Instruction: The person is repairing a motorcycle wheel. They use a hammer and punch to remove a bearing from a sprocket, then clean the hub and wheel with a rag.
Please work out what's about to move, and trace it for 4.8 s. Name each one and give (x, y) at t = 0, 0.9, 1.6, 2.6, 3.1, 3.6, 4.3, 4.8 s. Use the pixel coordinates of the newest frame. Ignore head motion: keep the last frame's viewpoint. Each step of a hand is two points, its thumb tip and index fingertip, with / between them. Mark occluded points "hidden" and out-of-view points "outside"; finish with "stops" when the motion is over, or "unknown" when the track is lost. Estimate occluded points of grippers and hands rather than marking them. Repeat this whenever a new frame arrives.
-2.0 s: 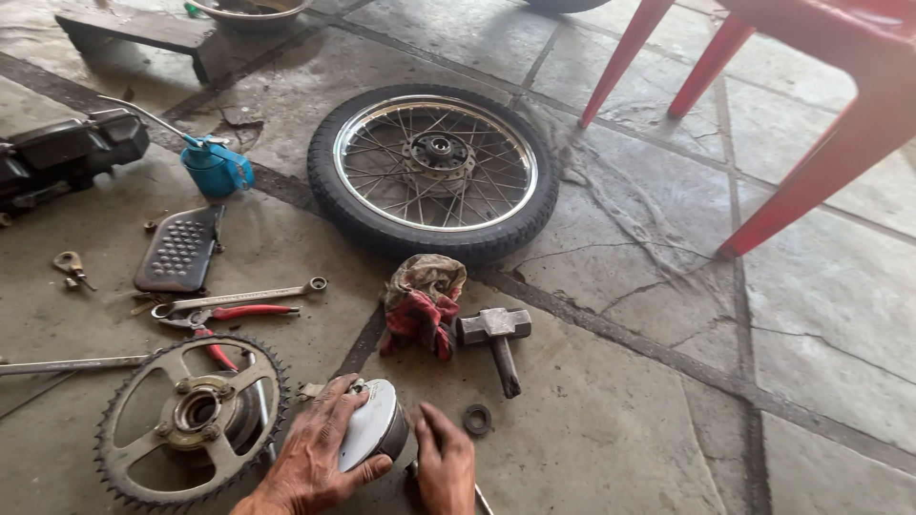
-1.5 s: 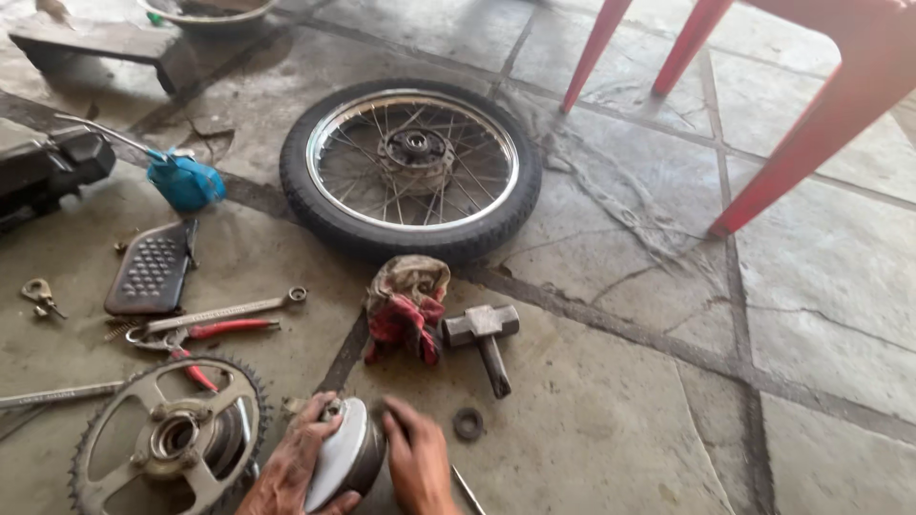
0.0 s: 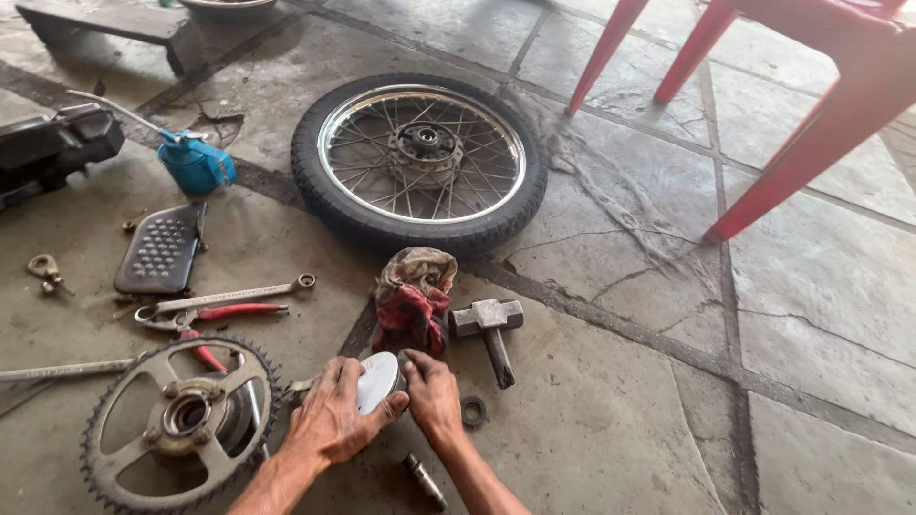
silver drum brake panel with shoes: (372, 389) (367, 373) (366, 378) (374, 382) (373, 379) stops
small piece of sandpaper: (404, 365) (396, 347) (401, 354) (403, 362) (404, 369) (401, 355) (402, 361) (407, 365)
left hand: (404, 403)/(358, 376) (399, 367)/(346, 354) (392, 344)/(339, 344) (394, 383)/(358, 354) (392, 376)/(356, 346) (391, 368)/(351, 345) (390, 369)/(354, 348) (389, 378)/(356, 353)
right hand: (413, 377)/(415, 364) (406, 362)/(408, 346) (409, 345)/(403, 340) (415, 360)/(414, 348) stops

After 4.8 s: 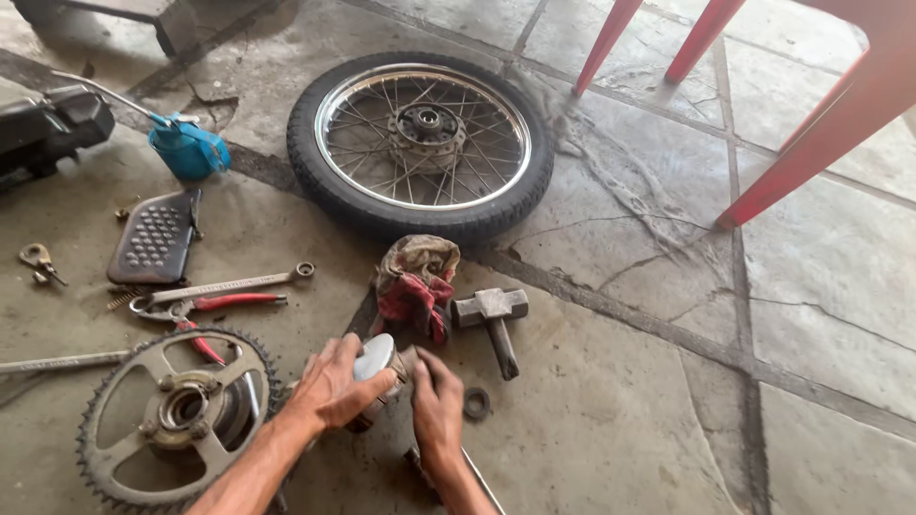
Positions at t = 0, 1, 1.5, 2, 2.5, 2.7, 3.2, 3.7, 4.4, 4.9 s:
silver drum brake panel with shoes: (372, 370) (357, 407) (354, 408) (358, 410) (351, 414) (353, 413) (351, 419) (349, 412) (347, 404) (343, 407)
small piece of sandpaper: (408, 362) (388, 387) (387, 401) (392, 406) (404, 399) (392, 377) (388, 401) (385, 387) (384, 385) (380, 380)
left hand: (390, 376)/(357, 349) (372, 427)/(348, 361) (371, 425)/(350, 359) (376, 420)/(355, 361) (361, 441)/(354, 372) (358, 444)/(355, 374) (359, 439)/(355, 371) (358, 437)/(355, 370) (357, 425)/(349, 359) (361, 421)/(351, 358)
right hand: (417, 354)/(413, 343) (395, 394)/(394, 376) (394, 398)/(395, 376) (400, 404)/(402, 384) (407, 416)/(405, 398) (396, 391)/(395, 378) (396, 386)/(396, 371) (393, 386)/(393, 371) (389, 379)/(387, 364) (392, 377)/(390, 360)

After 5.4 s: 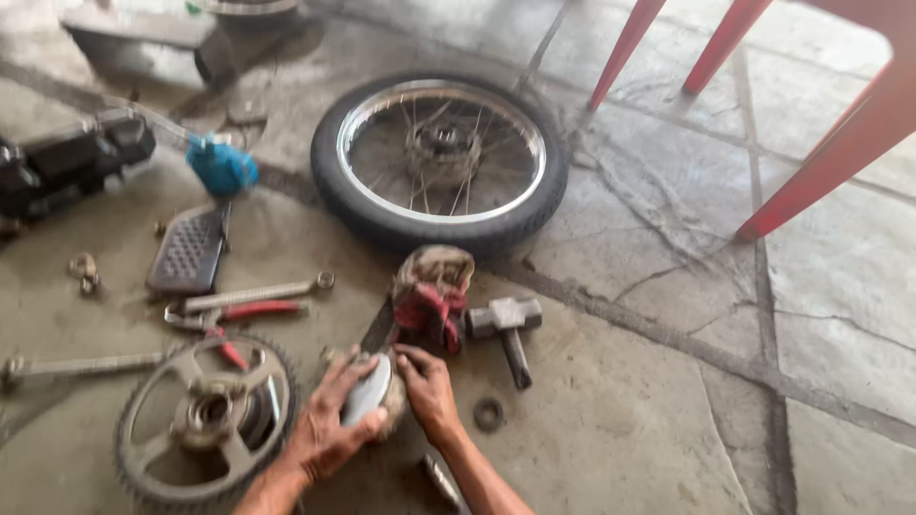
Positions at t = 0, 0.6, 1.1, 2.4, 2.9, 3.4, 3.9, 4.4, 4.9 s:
silver drum brake panel with shoes: (368, 393) (381, 381) (382, 368) (360, 395) (356, 405) (357, 398) (355, 402) (358, 401) (366, 387)
small piece of sandpaper: (395, 356) (419, 369) (418, 355) (416, 363) (391, 372) (387, 360) (388, 372) (392, 387) (403, 373)
left hand: (379, 418)/(371, 359) (396, 403)/(375, 349) (401, 391)/(376, 344) (373, 435)/(364, 358) (372, 414)/(359, 367) (367, 410)/(354, 365) (367, 408)/(355, 361) (375, 402)/(359, 357) (381, 398)/(361, 358)
right hand: (404, 367)/(398, 356) (423, 373)/(416, 358) (428, 374)/(424, 358) (427, 370)/(419, 357) (395, 380)/(394, 364) (397, 372)/(392, 358) (397, 364)/(393, 352) (402, 375)/(399, 360) (406, 387)/(405, 371)

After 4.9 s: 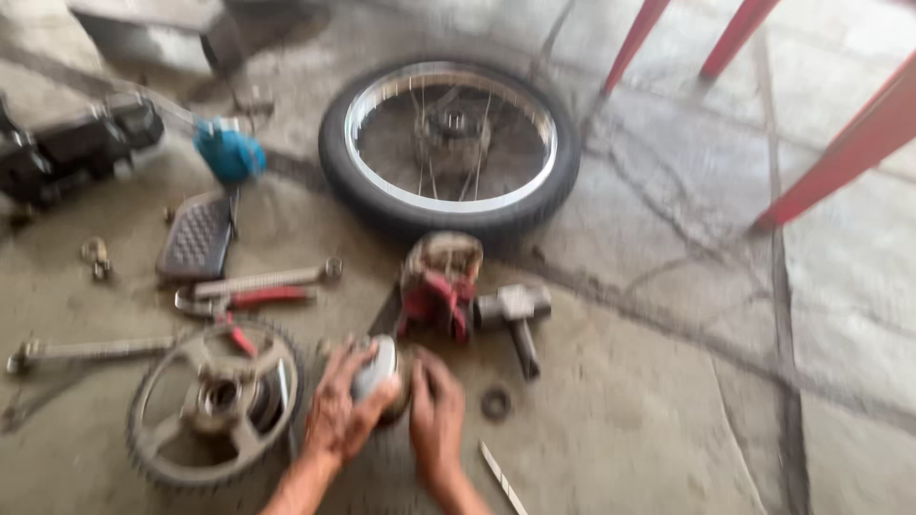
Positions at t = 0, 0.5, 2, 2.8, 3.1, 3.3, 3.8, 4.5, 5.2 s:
silver drum brake panel with shoes: (375, 378) (385, 389) (317, 389) (359, 377) (349, 320) (356, 308) (310, 270) stops
small piece of sandpaper: (411, 363) (482, 436) (548, 411) stops
dirty red and beige rag: (439, 283) (439, 283) (489, 328) (361, 311) (434, 408) (457, 395) (500, 294) (590, 287) (635, 101)
spoked motorcycle wheel with tire: (449, 145) (449, 145) (449, 145) (449, 145) (449, 145) (449, 145) (449, 145) (431, 150) (466, 169)
left hand: (390, 388)/(370, 349) (415, 405)/(386, 346) (276, 338)/(347, 300) (364, 327)/(372, 293) (372, 300)/(361, 264) (385, 336)/(386, 275) (417, 267)/(420, 216) (452, 257)/(457, 214) outside
right hand: (414, 377)/(413, 362) (481, 423)/(481, 410) (472, 283)/(477, 273) (390, 306)/(397, 297) (443, 403)/(440, 384) (480, 378)/(490, 359) (475, 328)/(478, 298) (567, 305)/(562, 272) outside

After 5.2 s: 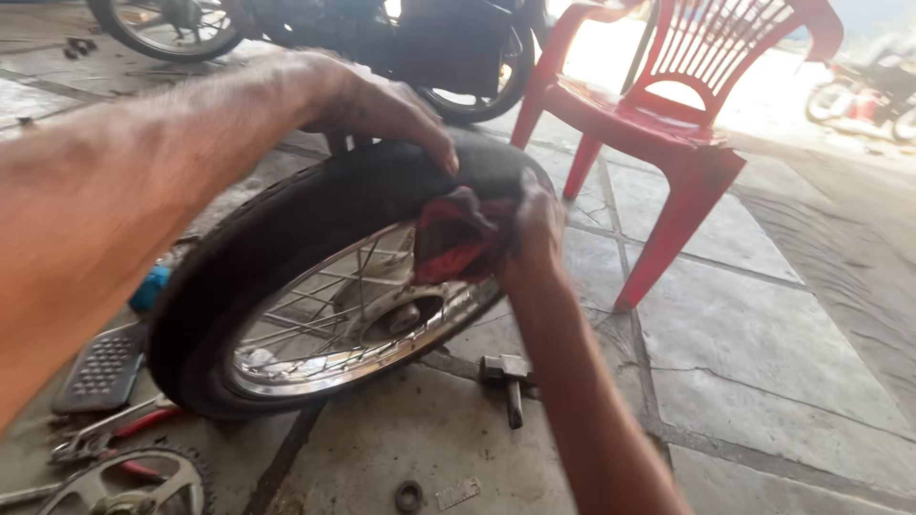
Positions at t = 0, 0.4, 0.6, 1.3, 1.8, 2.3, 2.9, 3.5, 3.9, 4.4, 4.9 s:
dirty red and beige rag: (465, 237) (459, 296) (412, 292) (416, 340) (390, 312) (400, 309) (424, 309) (439, 276) (417, 334) (411, 275) (427, 275)
spoked motorcycle wheel with tire: (351, 286) (371, 262) (371, 249) (357, 236) (351, 241) (374, 235) (356, 250) (355, 243) (341, 254) (337, 241) (338, 243)
left hand: (458, 167)/(439, 161) (453, 145)/(400, 96) (432, 131)/(402, 88) (388, 134)/(367, 72) (382, 126)/(371, 63) (410, 145)/(398, 79) (392, 146)/(374, 75) (396, 137)/(370, 80) (388, 162)/(373, 90) (364, 141)/(380, 82) (373, 236)/(326, 178)
right hand: (538, 173)/(512, 172) (485, 254)/(473, 259) (396, 282)/(424, 242) (452, 298)/(436, 298) (424, 342)/(405, 321) (407, 340)/(388, 322) (390, 277)/(389, 261) (412, 274)/(412, 270) (381, 333)/(392, 323) (418, 258)/(401, 246) (406, 262)/(390, 252)

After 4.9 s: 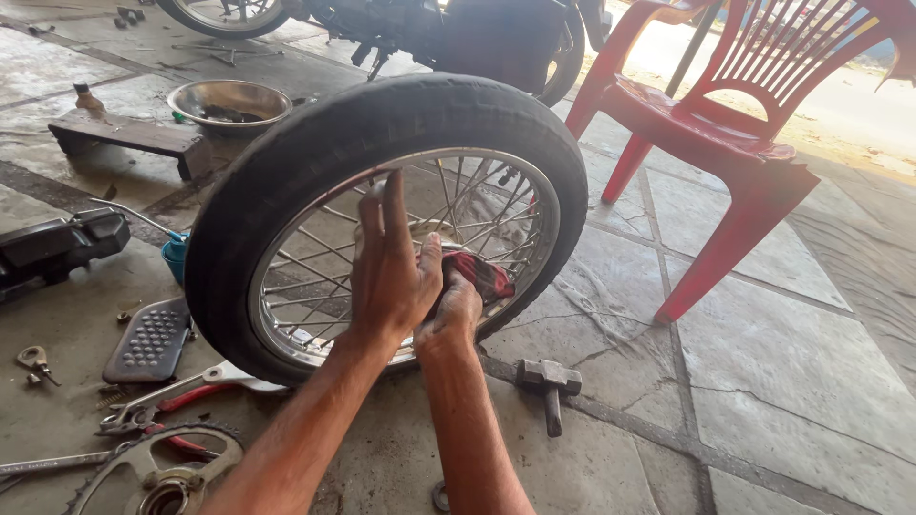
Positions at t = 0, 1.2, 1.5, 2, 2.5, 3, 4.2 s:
dirty red and beige rag: (474, 278) (413, 332) (415, 315) (448, 272) (379, 371) (459, 249) (387, 287)
spoked motorcycle wheel with tire: (392, 243) (404, 236) (407, 230) (389, 242) (380, 243) (380, 235) (360, 243)
left hand: (430, 236)/(386, 172) (439, 190)/(391, 143) (435, 223)/(389, 163) (423, 234)/(379, 168) (420, 235)/(363, 172) (408, 235)/(358, 177) (395, 234)/(334, 168)
right hand: (452, 263)/(435, 251) (391, 322)/(397, 297) (400, 314)/(422, 294) (433, 281)/(438, 269) (393, 371)/(400, 353) (472, 237)/(476, 227) (419, 306)/(406, 287)

